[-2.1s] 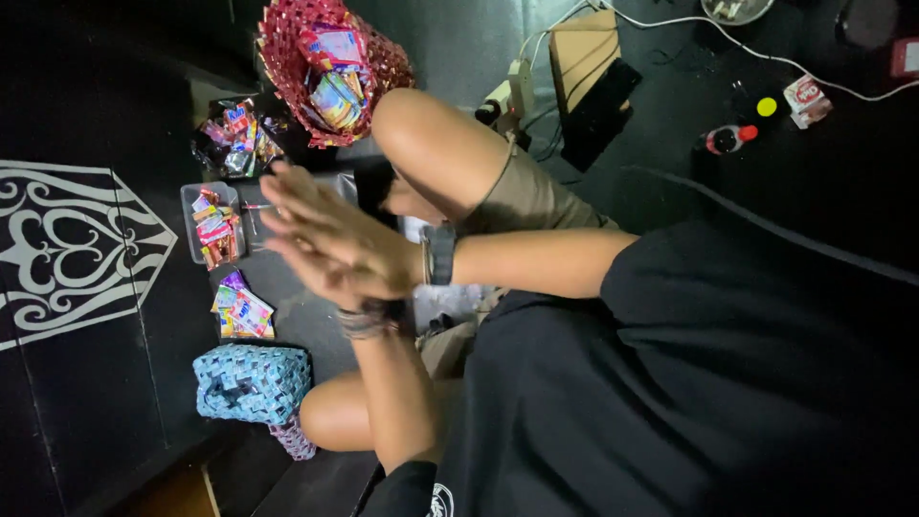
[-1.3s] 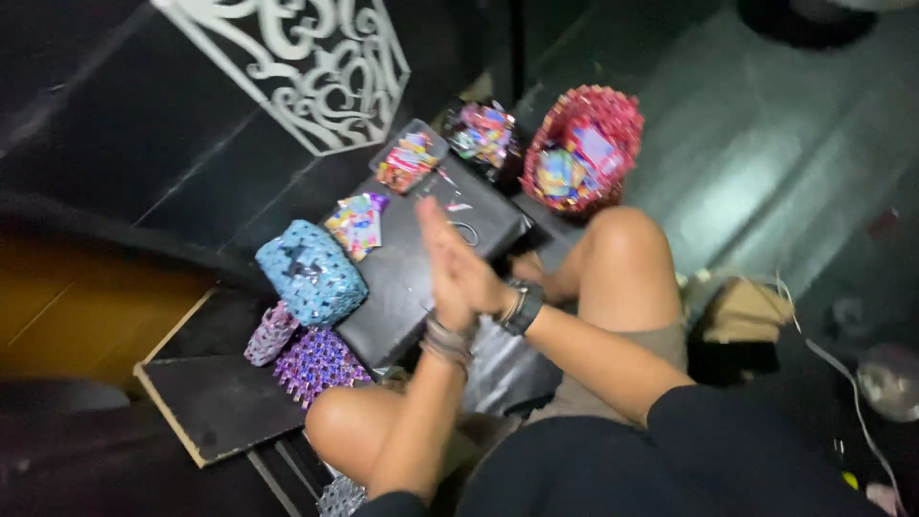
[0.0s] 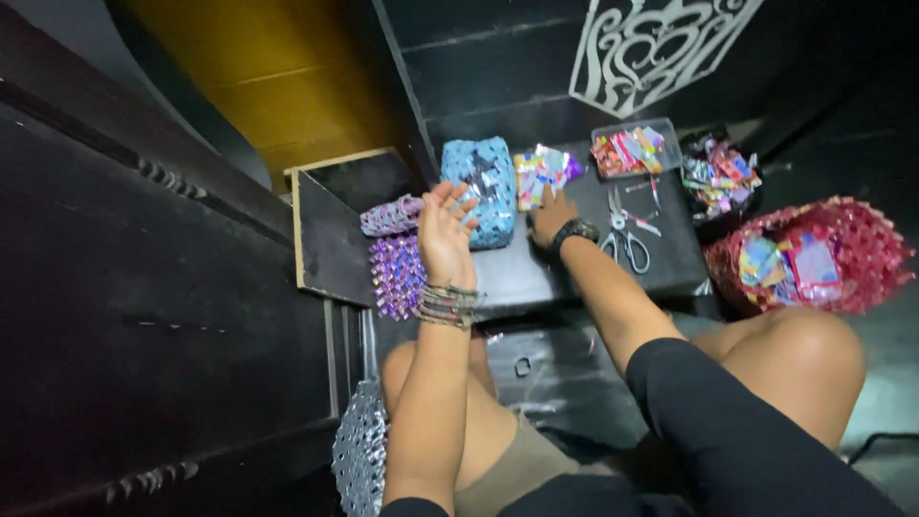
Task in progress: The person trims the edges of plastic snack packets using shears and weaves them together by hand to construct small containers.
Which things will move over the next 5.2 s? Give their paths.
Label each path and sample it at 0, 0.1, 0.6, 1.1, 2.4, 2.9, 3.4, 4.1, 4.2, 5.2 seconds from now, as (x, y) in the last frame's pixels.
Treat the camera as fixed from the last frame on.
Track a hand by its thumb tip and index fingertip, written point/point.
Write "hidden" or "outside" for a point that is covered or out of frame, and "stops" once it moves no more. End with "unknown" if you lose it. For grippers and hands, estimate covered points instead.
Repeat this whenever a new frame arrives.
pink and white plastic sachet: (544, 171) (544, 171) (544, 171) (553, 171) (532, 198) (528, 207) (538, 229) (533, 237) (538, 243) (651, 179)
pink and white plastic sachet: hidden hidden hidden (546, 160) (519, 187) (520, 193) (529, 215) (518, 225) (520, 233) (556, 273)
left hand: (421, 194)/(447, 183) (427, 192)/(450, 182) (430, 198)/(453, 190) (497, 203)/(486, 180) (507, 207)/(512, 220) (530, 209)/(521, 199) (504, 230)/(506, 222) (520, 227)/(513, 221) (513, 231)/(506, 226) (516, 278)/(498, 278)
right hand: (528, 231)/(533, 208) (528, 232)/(531, 207) (555, 208)/(547, 195) (581, 175)/(591, 134) (541, 221)/(532, 207) (541, 212)/(540, 208) (600, 166)/(598, 170) (544, 218)/(535, 215) (555, 214)/(547, 211) (639, 171)/(635, 157)

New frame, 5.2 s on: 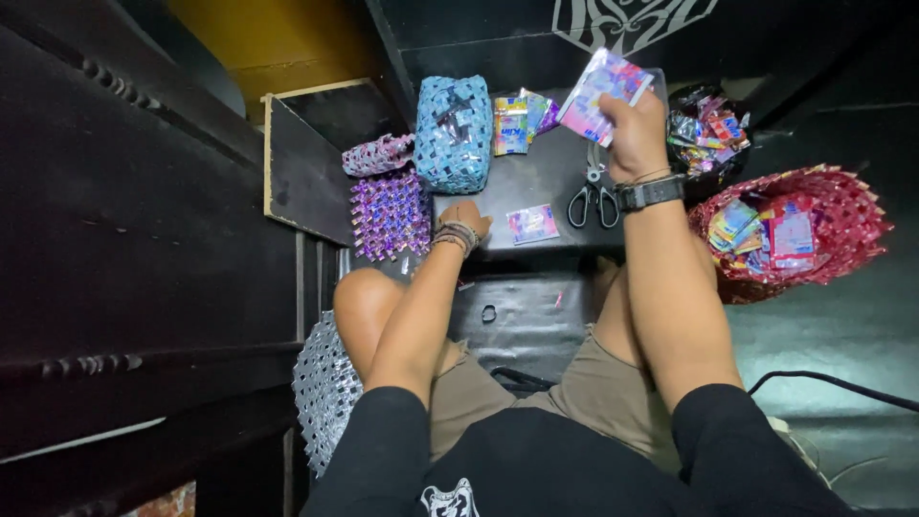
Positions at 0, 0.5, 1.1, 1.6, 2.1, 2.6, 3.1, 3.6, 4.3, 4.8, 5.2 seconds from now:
pink and white plastic sachet: (603, 96) (439, 114) (367, 87) (393, 108) (486, 207) (489, 219) stops
blue and yellow Klin sachet: (510, 125) (510, 125) (510, 125) (502, 103) (570, 107) (582, 122) (556, 121) (515, 109) (530, 142) (468, 101) (474, 106)
left hand: (487, 220)/(470, 220) (446, 128)/(447, 129) (399, 132)/(375, 107) (412, 129)/(398, 114) (485, 201)/(480, 189) (478, 211)/(462, 198) (513, 156)/(515, 152) (496, 123)/(499, 126) (509, 138)/(505, 113) (464, 137)/(447, 119) (455, 131)/(454, 123)
right hand: (608, 104)/(605, 89) (492, 99)/(481, 105) (505, 167)/(500, 144) (512, 115)/(508, 104) (590, 108)/(636, 58) (612, 122)/(624, 110) (579, 140)/(592, 129) (554, 133)/(564, 111) (553, 146)/(566, 117) (598, 146)/(609, 142) (579, 206)/(598, 194)

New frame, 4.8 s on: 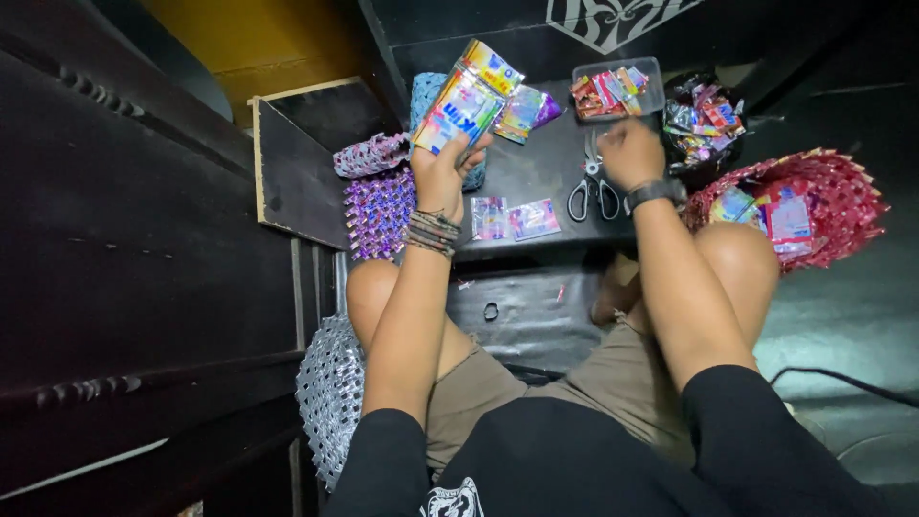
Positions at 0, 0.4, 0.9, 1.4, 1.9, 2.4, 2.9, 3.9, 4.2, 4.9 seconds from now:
blue and yellow Klin sachet: (467, 101) (474, 107) (487, 113) (438, 100) (481, 111) (520, 145) (497, 143) (509, 161) stops
black-handled metal shears: (593, 180) (593, 180) (579, 171) (574, 170) (565, 85) (584, 93) (566, 103) (571, 182) stops
left hand: (464, 138)/(446, 120) (455, 133)/(453, 124) (461, 130)/(450, 124) (416, 122)/(396, 110) (462, 128)/(446, 117) (498, 174)/(500, 161) (503, 148)/(494, 156) (510, 167)/(502, 173) (511, 167)/(503, 174) (515, 170)/(509, 177)
right hand: (599, 142)/(611, 138) (580, 204)/(599, 190) (580, 198)/(603, 182) (574, 187)/(585, 169) (552, 113)/(565, 83) (547, 128)/(572, 92) (557, 135)/(565, 95) (575, 214)/(563, 177) stops

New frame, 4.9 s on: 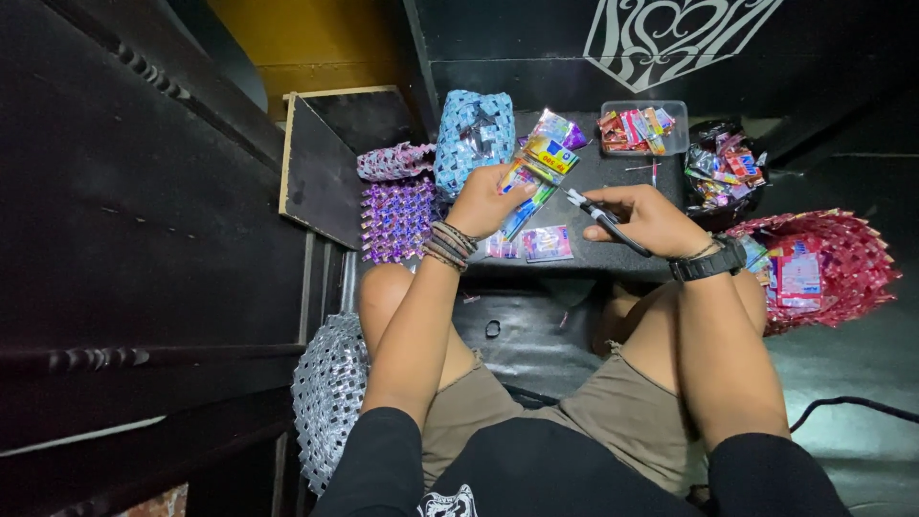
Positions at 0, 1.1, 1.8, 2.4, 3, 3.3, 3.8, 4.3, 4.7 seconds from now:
blue and yellow Klin sachet: (533, 184) (537, 195) (537, 206) (517, 170) (505, 152) (497, 155) (487, 147) (534, 145) (557, 169)
black-handled metal shears: (586, 205) (609, 206) (585, 207) (581, 210) (573, 222) (580, 219) stops
left hand: (533, 190)/(526, 196) (541, 198)/(525, 208) (543, 192)/(532, 200) (517, 164)/(515, 168) (500, 143)/(496, 161) (497, 138)/(485, 169) (448, 131)/(470, 159) (511, 145)/(524, 131) (530, 169)/(528, 173)
right hand: (589, 237)/(580, 204) (583, 237)/(576, 201) (586, 235)/(582, 201) (588, 218)/(597, 199) (595, 237)/(604, 222) (602, 232)/(605, 218) (589, 229)/(596, 220) (546, 148)/(550, 153) (564, 160)/(569, 162)

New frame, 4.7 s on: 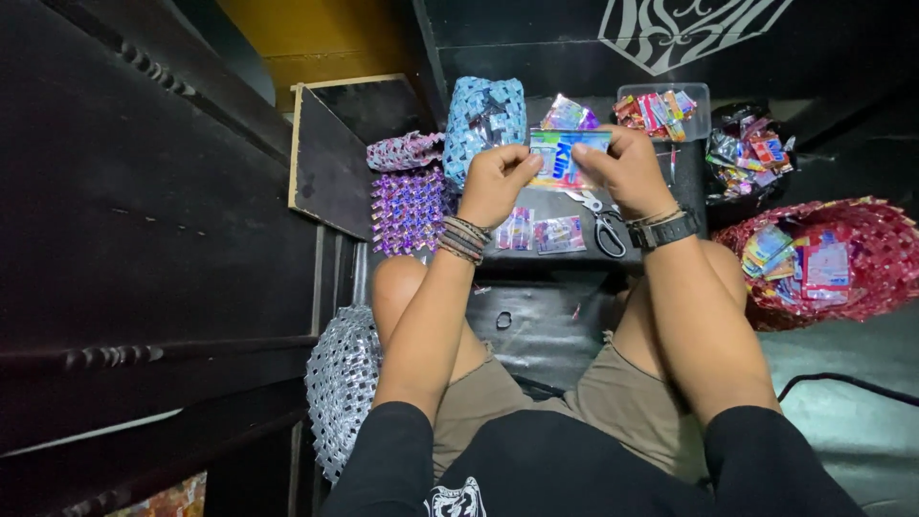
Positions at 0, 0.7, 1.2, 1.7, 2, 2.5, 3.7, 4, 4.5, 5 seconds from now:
blue and yellow Klin sachet: (567, 159) (555, 135) (561, 128) (557, 134) (560, 151) (559, 140) (517, 141) (515, 137) (491, 121) (497, 122)
black-handled metal shears: (599, 215) (599, 215) (599, 215) (599, 215) (599, 215) (599, 215) (599, 215) (581, 211) (538, 181) (501, 193)
left hand: (539, 160)/(537, 165) (528, 139)/(507, 143) (539, 135)/(526, 134) (527, 152)/(517, 139) (548, 164)/(536, 157) (531, 147)/(521, 149) (509, 142)/(511, 140) (509, 139)/(511, 137) (487, 125)/(483, 121) (491, 124)/(488, 122)
right hand: (575, 151)/(580, 153) (585, 139)/(599, 109) (587, 138)/(605, 111) (580, 146)/(596, 113) (585, 148)/(598, 112) (588, 143)/(602, 117) (603, 231)/(606, 212) (605, 234)/(606, 205) (590, 201)/(600, 171) (593, 219)/(593, 175)

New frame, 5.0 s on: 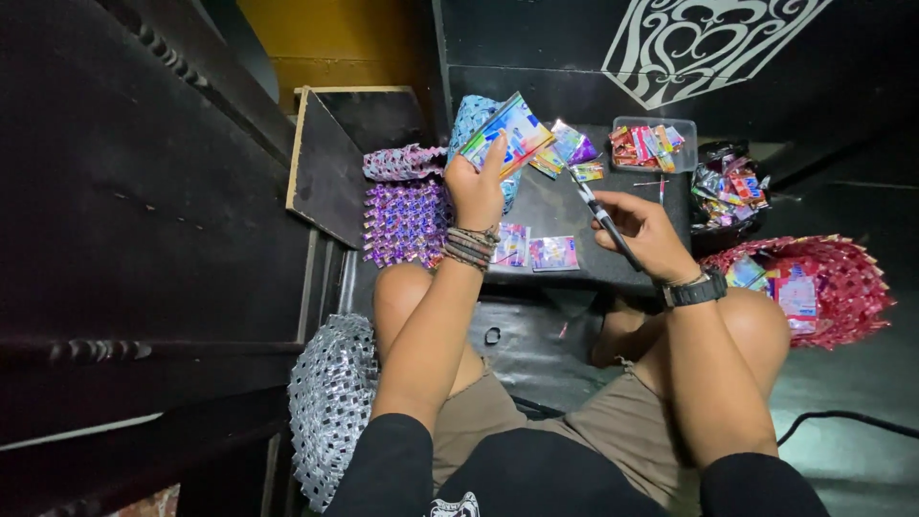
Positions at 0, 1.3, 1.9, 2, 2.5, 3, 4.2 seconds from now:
blue and yellow Klin sachet: (507, 139) (519, 152) (521, 153) (522, 154) (526, 158) (534, 161) (539, 166)
black-handled metal shears: (592, 201) (636, 194) (639, 191) (640, 192) (643, 189) (645, 186) (655, 196)
left hand: (502, 141)/(498, 139) (521, 153)/(517, 153) (521, 156)/(516, 154) (522, 156)/(518, 154) (528, 159)/(523, 159) (534, 162)/(529, 164) (542, 165)/(535, 168)

